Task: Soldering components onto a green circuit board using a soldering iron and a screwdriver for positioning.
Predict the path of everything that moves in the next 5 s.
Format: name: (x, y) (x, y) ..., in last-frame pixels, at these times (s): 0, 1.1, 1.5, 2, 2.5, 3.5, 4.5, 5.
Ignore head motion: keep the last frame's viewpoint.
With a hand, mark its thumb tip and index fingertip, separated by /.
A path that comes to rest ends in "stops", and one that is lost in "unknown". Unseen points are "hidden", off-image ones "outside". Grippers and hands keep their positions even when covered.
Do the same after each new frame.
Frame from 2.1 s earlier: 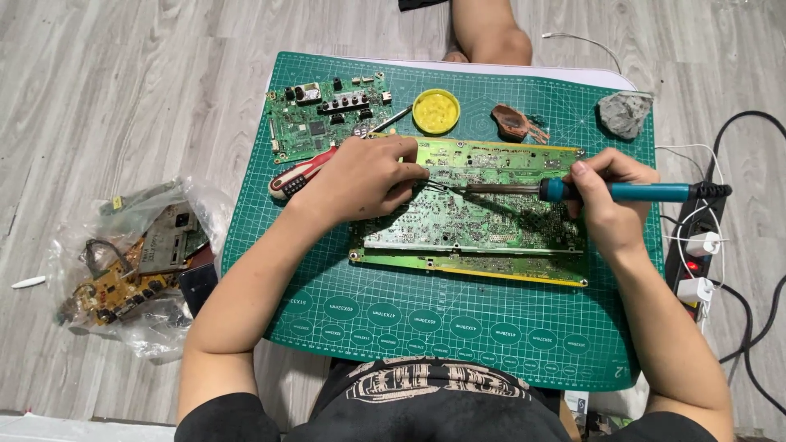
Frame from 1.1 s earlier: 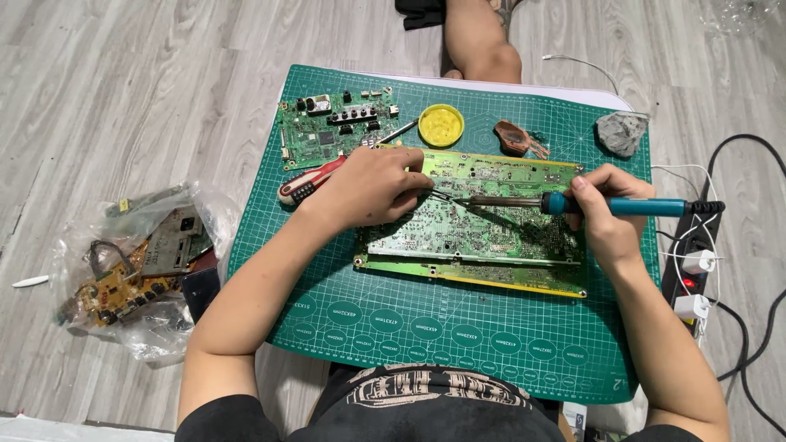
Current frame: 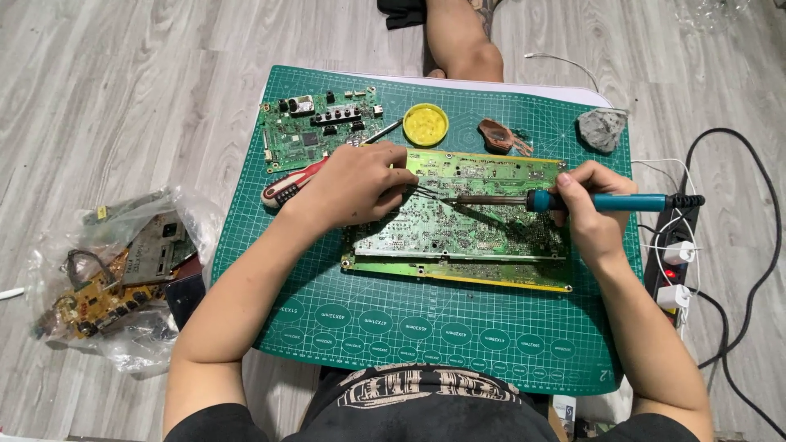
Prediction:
teal soldering iron: (571, 201) (567, 202) (593, 194) (599, 194) (590, 194) stops
metal tweezers: (419, 189) (419, 191) (427, 191) (431, 188) (426, 191) (404, 180) (409, 194) (408, 196)
left hand: (401, 187)/(403, 186) (402, 187)/(403, 187) (408, 191)/(422, 180) (410, 189)/(425, 177) (403, 193)/(420, 180) (387, 178)/(390, 173) (394, 189)/(397, 186) (392, 192)/(393, 187)
right hand: (561, 173)/(555, 194) (556, 175)/(549, 195) (588, 167)/(586, 184) (593, 165)/(591, 184) (583, 166)/(580, 184) (581, 171)/(579, 189) stops

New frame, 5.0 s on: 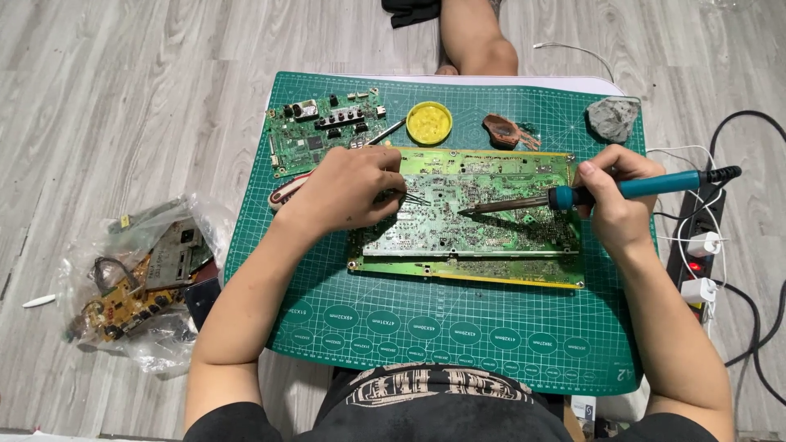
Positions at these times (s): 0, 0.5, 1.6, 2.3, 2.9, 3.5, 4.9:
left hand: (392, 194)/(393, 189) (391, 199)/(389, 193) (392, 202)/(389, 197) (391, 201)/(386, 196) (393, 202)/(390, 197) (397, 201)/(390, 197) (406, 208)/(400, 203)
right hand: (585, 167)/(585, 181) (585, 168)/(586, 183) (586, 167)/(584, 181) (588, 167)/(585, 181) (588, 167)/(586, 183) (608, 163)/(604, 179) (602, 161)/(598, 179)

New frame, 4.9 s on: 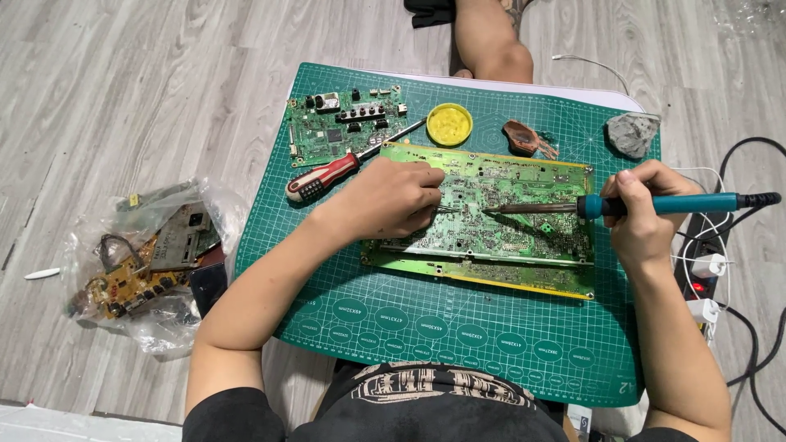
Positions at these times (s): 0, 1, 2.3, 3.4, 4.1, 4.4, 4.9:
metal tweezers: (440, 209) (436, 192) (444, 194) stops
left hand: (425, 208)/(420, 203) (421, 192)/(418, 187) (425, 194)/(430, 187) (429, 194)/(435, 187) stops
right hand: (625, 175)/(619, 193) (620, 179)/(622, 200) (607, 186)/(610, 205) (608, 177)/(613, 197) (621, 176)/(623, 198) stops

